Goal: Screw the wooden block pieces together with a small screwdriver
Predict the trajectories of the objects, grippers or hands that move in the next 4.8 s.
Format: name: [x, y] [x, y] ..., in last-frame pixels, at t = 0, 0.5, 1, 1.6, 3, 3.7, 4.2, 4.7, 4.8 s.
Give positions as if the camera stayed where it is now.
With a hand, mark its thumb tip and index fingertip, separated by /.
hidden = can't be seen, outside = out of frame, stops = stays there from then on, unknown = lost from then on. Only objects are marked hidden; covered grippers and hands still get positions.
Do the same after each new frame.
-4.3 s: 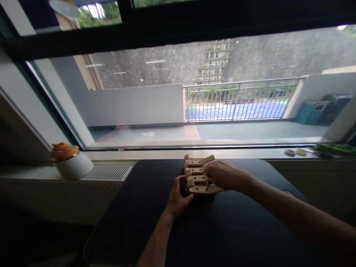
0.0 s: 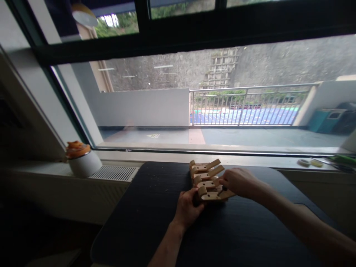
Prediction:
small black-handled screwdriver: [222, 188] [221, 186] [213, 189] [213, 189] [210, 187] [209, 189] [226, 187] [222, 188] [222, 188]
right hand: [220, 176]/[227, 183] [223, 189]/[220, 188] [218, 186]/[217, 191] [217, 187]/[220, 190] [213, 184]/[210, 184] [206, 180]/[208, 181] [226, 179]/[231, 185] [224, 188]/[224, 190] [221, 186]/[222, 187]

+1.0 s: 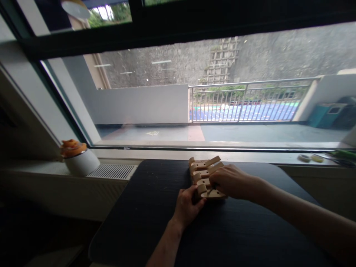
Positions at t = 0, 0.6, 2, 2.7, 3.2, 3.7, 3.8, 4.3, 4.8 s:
small black-handled screwdriver: [214, 187] [214, 187] [210, 185] [209, 188] [227, 185] [223, 187] stops
right hand: [219, 185]/[218, 189] [218, 185]/[220, 188] [214, 182]/[210, 182] [206, 178]/[208, 179] [227, 177]/[232, 183] [225, 187]/[225, 189] [222, 184]/[222, 185] [224, 179]/[225, 181] [222, 181]/[223, 182]

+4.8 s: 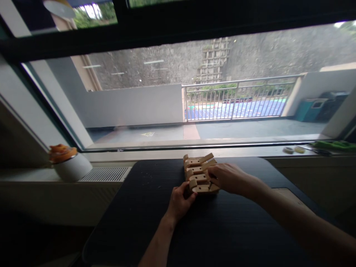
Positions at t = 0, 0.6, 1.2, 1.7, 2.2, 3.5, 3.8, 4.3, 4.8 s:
right hand: [211, 176]/[212, 177] [212, 177]/[215, 182] [211, 175]/[215, 180] [208, 172]/[212, 176] [209, 170]/[212, 175] [214, 182]/[212, 183] [214, 178]/[219, 181] [206, 173]/[208, 174] [209, 171]/[210, 166]

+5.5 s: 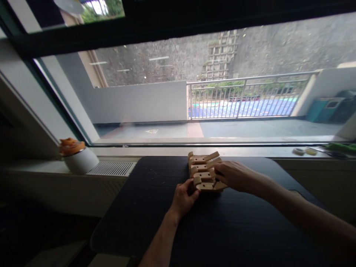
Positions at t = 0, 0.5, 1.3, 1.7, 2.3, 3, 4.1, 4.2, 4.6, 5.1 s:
right hand: [216, 173]/[218, 175] [218, 173]/[219, 173] [218, 172]/[221, 174] [218, 174]/[221, 177] [210, 163]/[213, 165] [218, 180]/[218, 182] [215, 168]/[217, 173] stops

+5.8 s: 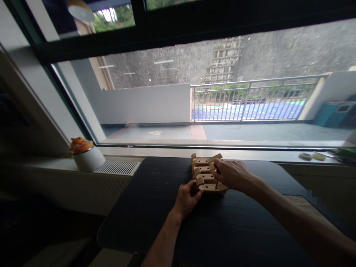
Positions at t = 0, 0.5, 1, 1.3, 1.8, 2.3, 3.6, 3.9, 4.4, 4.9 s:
wooden block rack with slanted slats: [209, 175] [209, 175] [209, 175] [209, 175] [213, 177] [213, 177] [211, 192] [210, 190] [210, 191] [209, 185]
small black-handled screwdriver: [217, 178] [220, 178] [222, 180] [222, 182] [233, 205] [232, 189] [232, 188] [247, 187] [251, 175] [244, 186]
left hand: [201, 191]/[199, 182] [201, 192]/[200, 182] [201, 191]/[200, 182] [202, 191]/[200, 183] [183, 158]/[186, 159] [183, 155]/[186, 160] unknown
right hand: [214, 170]/[217, 169] [218, 170]/[223, 172] [222, 175]/[225, 178] [223, 174]/[225, 178] [235, 209]/[234, 209] [228, 188]/[228, 196] [227, 187]/[229, 190] [241, 186]/[239, 179] [242, 174]/[237, 173] [238, 188]/[233, 190]

